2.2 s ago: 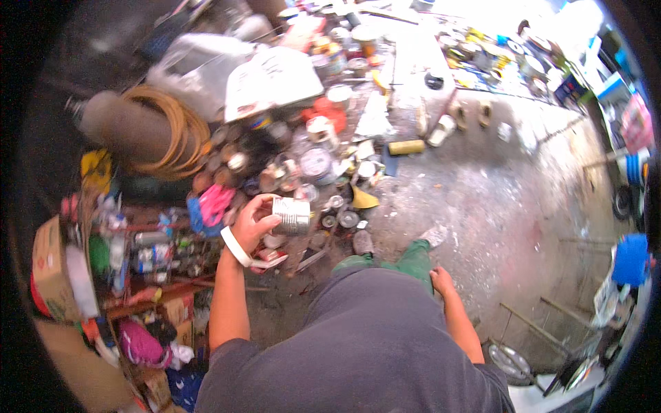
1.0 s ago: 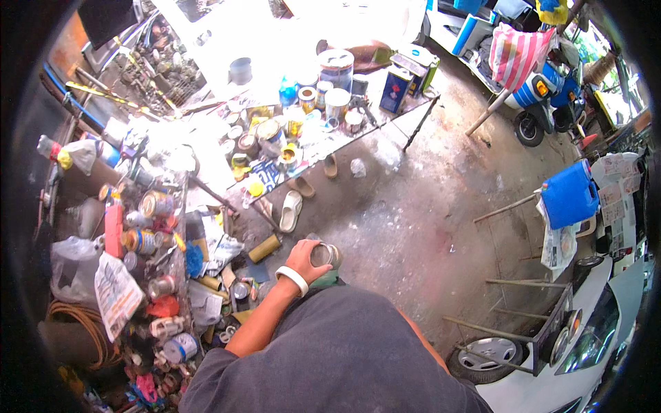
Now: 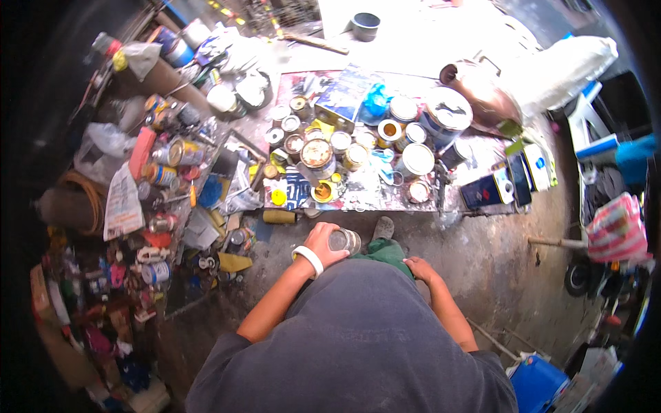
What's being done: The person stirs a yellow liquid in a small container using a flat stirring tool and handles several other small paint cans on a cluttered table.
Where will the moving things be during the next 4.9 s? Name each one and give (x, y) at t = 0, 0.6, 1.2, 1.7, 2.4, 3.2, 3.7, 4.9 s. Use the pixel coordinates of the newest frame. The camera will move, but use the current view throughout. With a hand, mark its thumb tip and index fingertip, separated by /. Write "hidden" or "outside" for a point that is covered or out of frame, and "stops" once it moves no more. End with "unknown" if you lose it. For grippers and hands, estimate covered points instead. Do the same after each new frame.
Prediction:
small silver paint can: (345, 242) (288, 260) (281, 317) (268, 301) (365, 207) (373, 201) stops
orange-handled screwdriver: (193, 193) (193, 193) (193, 193) (194, 202) (397, 213) (392, 233) (391, 235) (390, 226)
left hand: (345, 253)/(335, 229) (296, 268)/(278, 255) (287, 318)/(272, 319) (276, 304)/(260, 300) (370, 219)/(361, 197) (373, 211)/(370, 191) stops
right hand: (402, 259)/(405, 264) (329, 239)/(337, 236) (194, 205)/(199, 201) (197, 218)/(199, 214) (395, 218)/(392, 220) (387, 221)/(382, 226) stops

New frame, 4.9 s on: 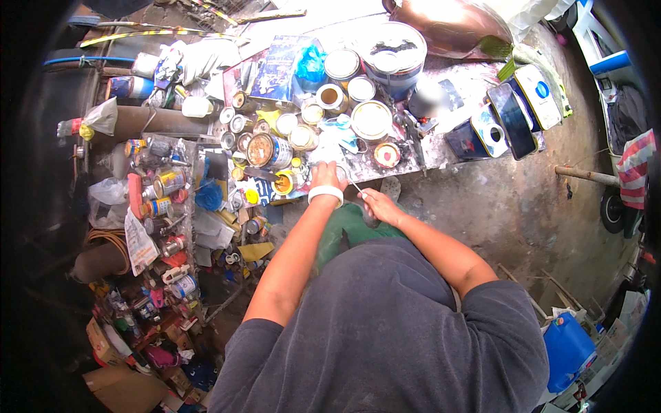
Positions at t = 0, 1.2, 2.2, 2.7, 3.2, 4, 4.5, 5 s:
small silver paint can: (340, 176) (343, 178) (366, 194) (356, 177) (296, 205) (276, 192) stops
orange-handled screwdriver: (365, 200) (357, 168) (346, 175) stops
left hand: (346, 184)/(334, 167) (333, 181)/(326, 166) (332, 182)/(331, 180) (342, 197)/(326, 184) (315, 211)/(281, 204) (283, 205)/(260, 190) stops
right hand: (364, 197)/(360, 197) (360, 182)/(360, 162) (370, 207)/(371, 174) (353, 198)/(362, 160) (312, 233)/(308, 199) (419, 210)/(424, 206) stops

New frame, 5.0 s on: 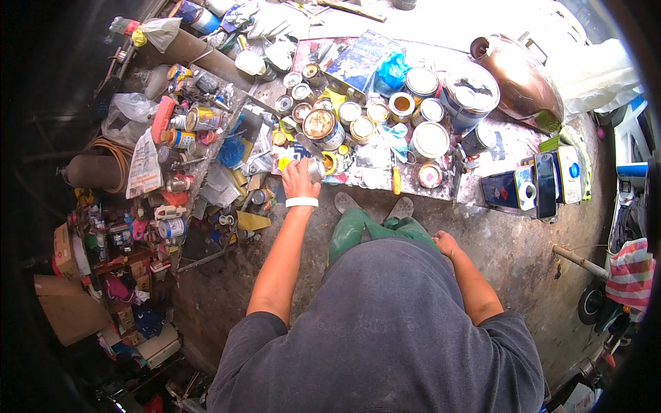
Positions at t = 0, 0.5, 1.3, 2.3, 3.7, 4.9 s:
small silver paint can: (315, 169) (315, 168) (309, 174) (400, 147) hidden (381, 144)
small yellow-rimmed paint can: (328, 163) (328, 163) (328, 163) (328, 163) (323, 164) (317, 176)
flat metal stirring blade: (310, 147) (310, 147) (310, 147) (310, 147) (314, 153) (317, 177)
left hand: (314, 183)/(304, 158) (314, 183)/(305, 158) (324, 185)/(297, 173) (404, 161)/(384, 138) (349, 181)/(331, 159) (346, 192)/(331, 162)
right hand: (432, 238)/(435, 237) (431, 238)/(434, 237) (434, 239)/(436, 237) (453, 273)/(455, 272) (317, 152)/(318, 145) (328, 187)/(323, 178)

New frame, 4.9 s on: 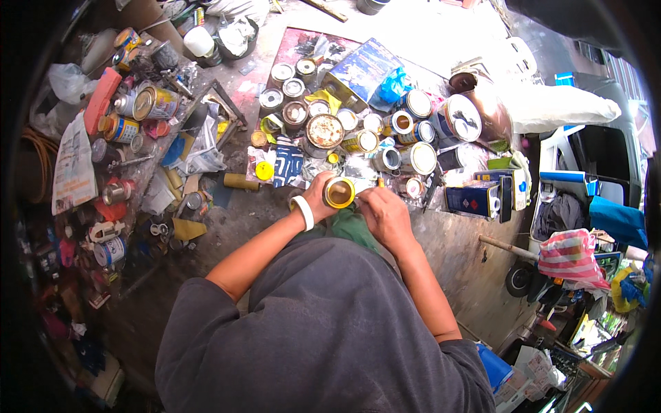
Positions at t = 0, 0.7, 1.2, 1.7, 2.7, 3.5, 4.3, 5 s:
small yellow-rimmed paint can: (339, 192) (347, 194) (349, 196) (352, 197) (356, 197) (359, 200) (368, 213) (398, 218)
flat metal stirring blade: (352, 196) (358, 204) (361, 201) (363, 204) (367, 205) (397, 209) (407, 215) (423, 230)
left hand: (344, 204)/(333, 174) (351, 205)/(342, 174) (352, 207)/(345, 176) (354, 210)/(348, 178) (356, 209)/(354, 177) (358, 213)/(356, 180) (363, 230)/(371, 194) (386, 235)/(403, 200)
right hand: (361, 206)/(359, 198) (371, 212)/(371, 205) (375, 214)/(376, 206) (377, 216)/(380, 209) (379, 219)/(382, 211) (432, 215)/(430, 210) (445, 216)/(442, 212) (461, 237)/(458, 233)

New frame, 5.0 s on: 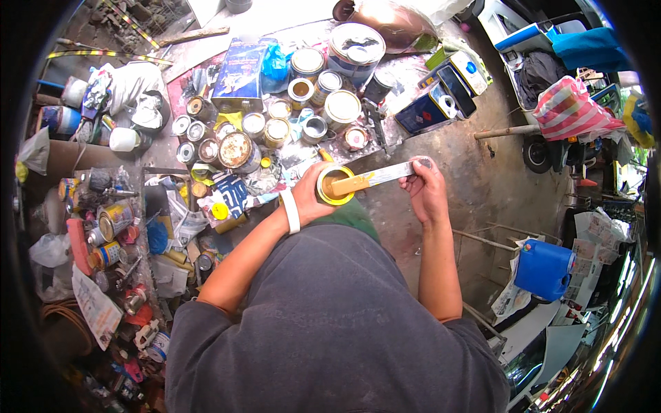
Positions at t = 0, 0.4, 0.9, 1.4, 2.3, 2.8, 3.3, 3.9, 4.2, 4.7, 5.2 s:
small yellow-rimmed paint can: (336, 185) (329, 182) (330, 183) (306, 192) (303, 198) (301, 198) (298, 195) (298, 195) (303, 196) stops
flat metal stirring blade: (379, 176) (374, 163) (368, 144) (318, 196) (309, 202) (305, 202) (300, 208) (301, 197) (303, 195) (306, 205) (305, 215)
left hand: (339, 205)/(333, 163) (333, 202)/(326, 162) (332, 207)/(325, 164) (315, 207)/(300, 173) (309, 210)/(289, 180) (309, 209)/(289, 179) (309, 204)/(285, 179) (310, 202)/(284, 179) (311, 205)/(288, 180) stops
right hand: (417, 162)/(413, 160) (405, 144)/(401, 142) (388, 111)/(384, 111) (327, 204)/(326, 195) (322, 210)/(318, 202) (318, 209)/(316, 203) (313, 209)/(312, 203) (312, 203)/(311, 196) (314, 206)/(312, 199) (318, 208)/(316, 200) (319, 213)/(316, 206)

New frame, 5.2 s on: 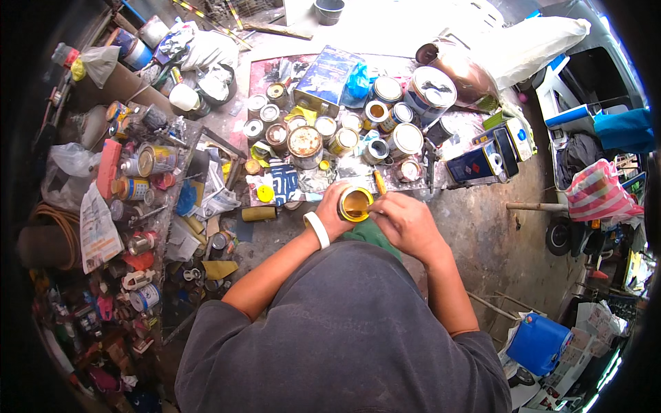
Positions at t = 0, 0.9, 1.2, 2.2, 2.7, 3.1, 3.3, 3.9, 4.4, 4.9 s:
flat metal stirring blade: (365, 212) (366, 204) (369, 196) (360, 209) (363, 187) (387, 192) (398, 192) (377, 203) (370, 204) (362, 210)
right hand: (377, 214)/(378, 206) (378, 209)/(378, 200) (379, 205)/(380, 197) (375, 213)/(375, 204) (377, 199)/(376, 188) (414, 185)/(411, 180) (437, 184)/(432, 179) (395, 201)/(395, 196) (379, 213)/(379, 204) (373, 211)/(375, 204)

